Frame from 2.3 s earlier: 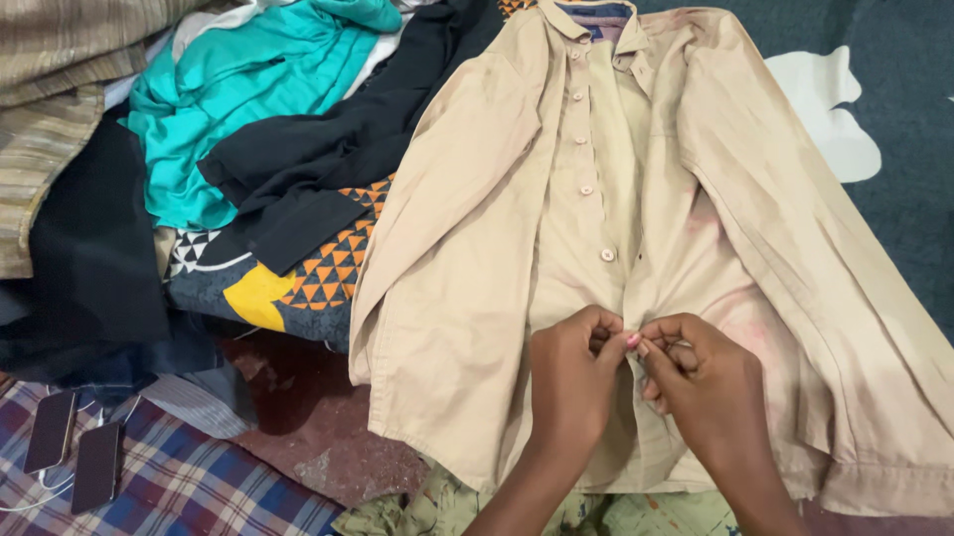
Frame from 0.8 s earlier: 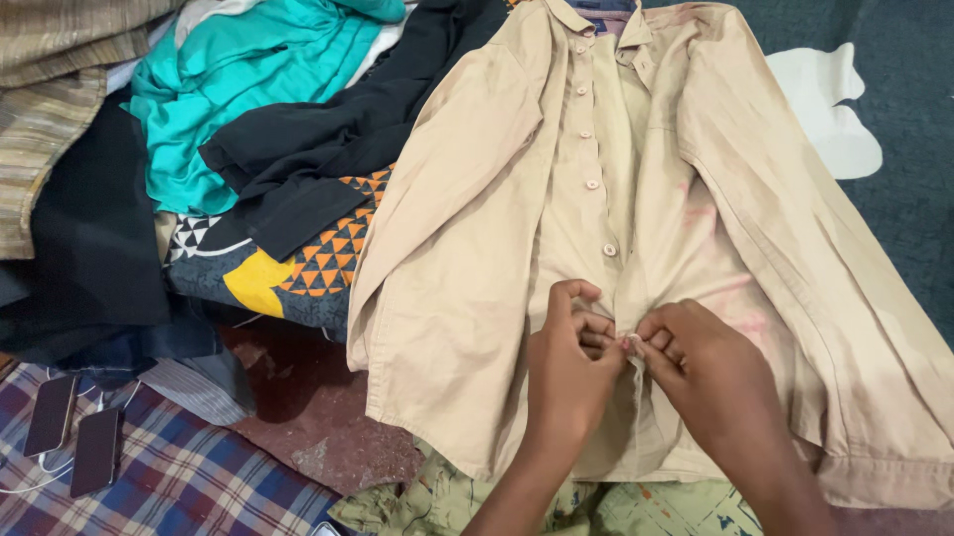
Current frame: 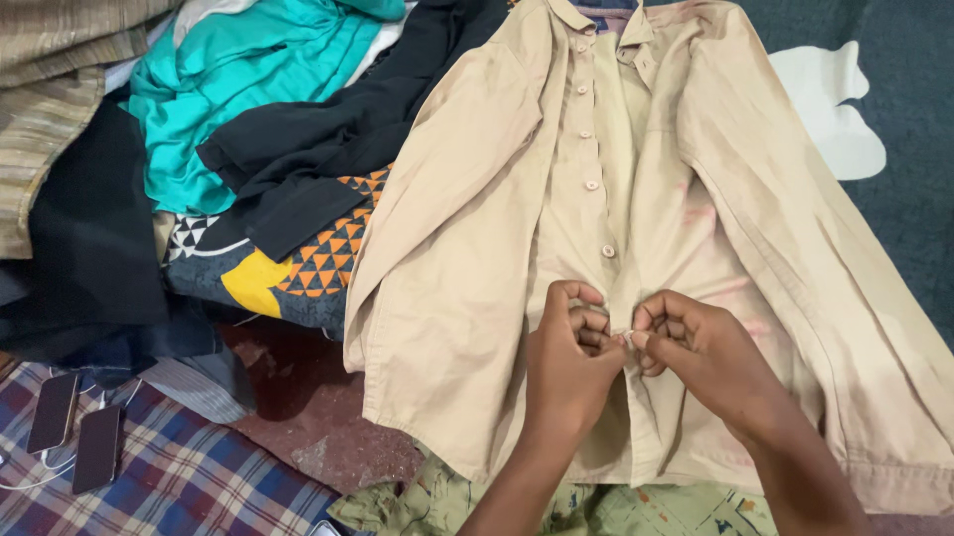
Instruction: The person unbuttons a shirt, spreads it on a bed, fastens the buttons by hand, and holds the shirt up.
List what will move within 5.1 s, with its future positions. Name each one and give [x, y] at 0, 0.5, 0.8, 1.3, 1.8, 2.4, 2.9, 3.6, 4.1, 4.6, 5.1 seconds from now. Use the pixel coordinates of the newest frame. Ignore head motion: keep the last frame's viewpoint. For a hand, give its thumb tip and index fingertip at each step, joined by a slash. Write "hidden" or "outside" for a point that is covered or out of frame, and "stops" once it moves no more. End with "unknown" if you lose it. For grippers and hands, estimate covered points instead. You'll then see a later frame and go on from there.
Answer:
beige button-up shirt: [617, 252] [618, 253] [618, 253] [622, 254] [617, 251] [618, 257] [621, 254] [620, 268] [606, 262] [599, 260] [594, 258]
left hand: [622, 339]/[595, 299] [634, 352]/[605, 306] [627, 353]/[607, 302] [624, 343]/[615, 320] [613, 272]/[601, 270] [603, 268]/[598, 265] [603, 266]/[594, 261] [648, 251]/[638, 264] [644, 206]/[631, 223] [658, 178]/[655, 196] [636, 119]/[640, 134]
right hand: [637, 338]/[636, 338] [633, 344]/[637, 347] [636, 341]/[639, 348] [632, 338]/[640, 333] [620, 259]/[634, 258] [641, 270]/[649, 263] [655, 224]/[650, 226] [654, 269]/[666, 240] [667, 256]/[668, 238] [671, 240]/[666, 231] [671, 249]/[658, 250]

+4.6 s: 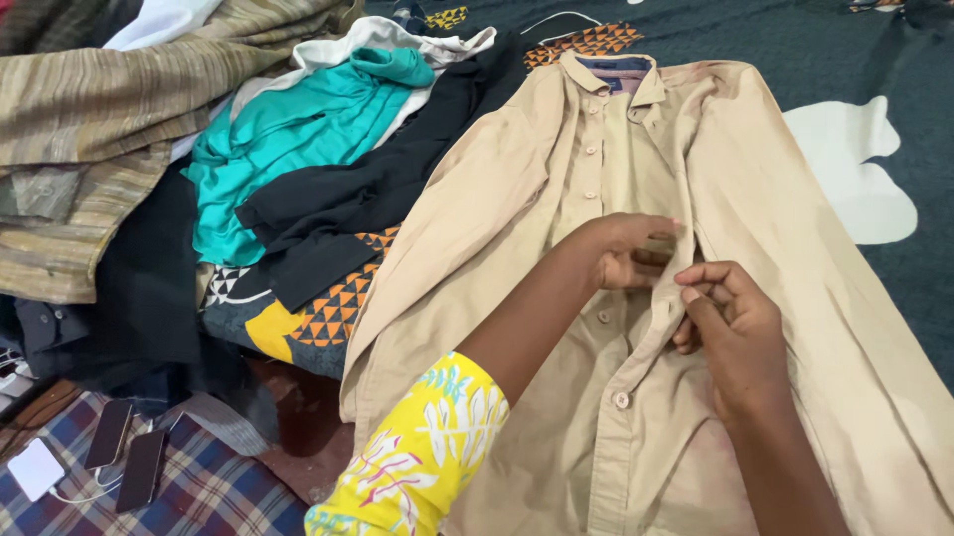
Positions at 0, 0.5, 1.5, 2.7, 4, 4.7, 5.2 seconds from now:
beige button-up shirt: [617, 305] [615, 301] [627, 278] [625, 313] [631, 304] [636, 319] [637, 320]
left hand: [680, 222]/[679, 239] [661, 161]/[666, 175] [639, 77]/[645, 31] [600, 331]/[596, 322] [621, 323]/[613, 313] [629, 353]/[616, 333] [626, 340]/[624, 334]
right hand: [686, 291]/[680, 281] [688, 299]/[673, 300] [637, 347]/[622, 334] [654, 340]/[649, 332] [651, 324]/[653, 323] [650, 350]/[653, 345] [652, 346]/[660, 346]

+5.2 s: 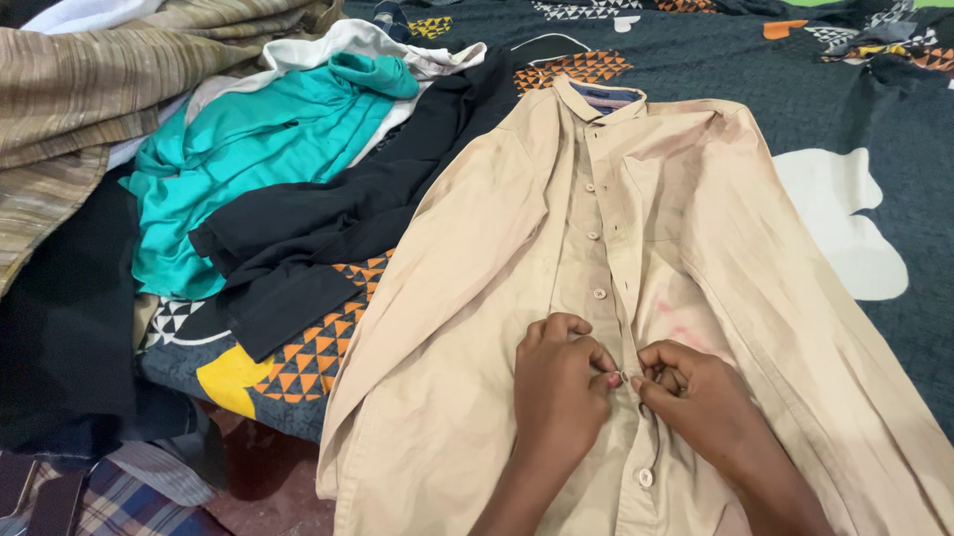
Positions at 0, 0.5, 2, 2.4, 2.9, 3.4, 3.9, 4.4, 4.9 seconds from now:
left hand: [611, 380]/[609, 374] [615, 368]/[606, 362] [607, 361]/[603, 351] [616, 358]/[601, 353] [605, 362]/[588, 330] [614, 356]/[597, 347] [612, 372]/[601, 340] [605, 369]/[592, 338] [602, 369]/[591, 329]
right hand: [635, 383]/[642, 383] [638, 376]/[635, 369] [626, 370]/[626, 363] [618, 371]/[625, 360] [617, 375]/[626, 369] [624, 373]/[630, 361] [623, 369]/[630, 365] [622, 366]/[620, 368] [617, 374]/[625, 366]

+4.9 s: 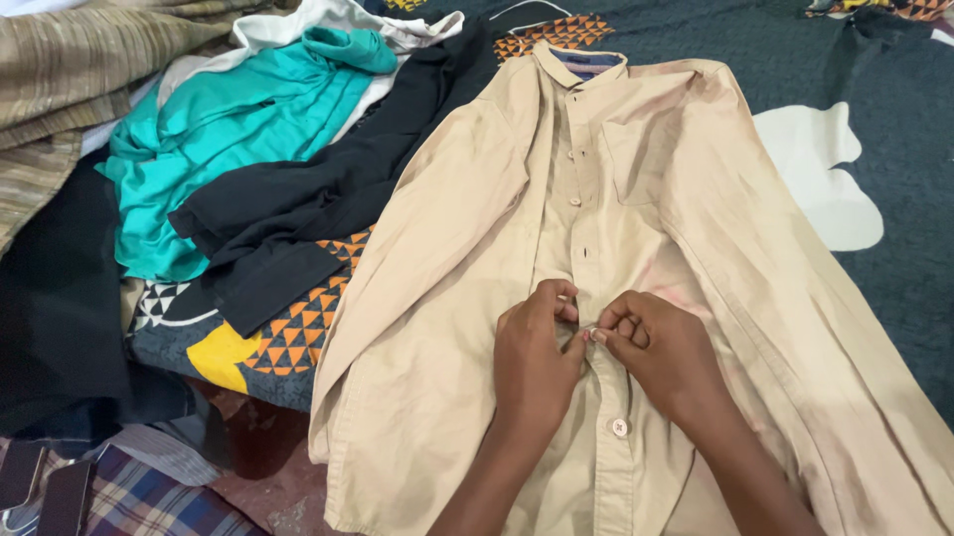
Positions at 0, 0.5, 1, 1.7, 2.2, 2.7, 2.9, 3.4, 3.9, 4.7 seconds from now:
left hand: [585, 334]/[573, 296] [554, 254]/[552, 246] [566, 247]/[565, 248] [570, 262]/[558, 254] [573, 239]/[568, 239] [580, 224]/[575, 226] stops
right hand: [601, 339]/[609, 332] [588, 259]/[588, 254] [586, 261]/[600, 268] [597, 248]/[610, 258] [578, 227]/[589, 251] [592, 234]/[588, 241] [594, 228]/[590, 237] [601, 224]/[597, 228] [591, 232]/[587, 233] [593, 233]/[587, 236]

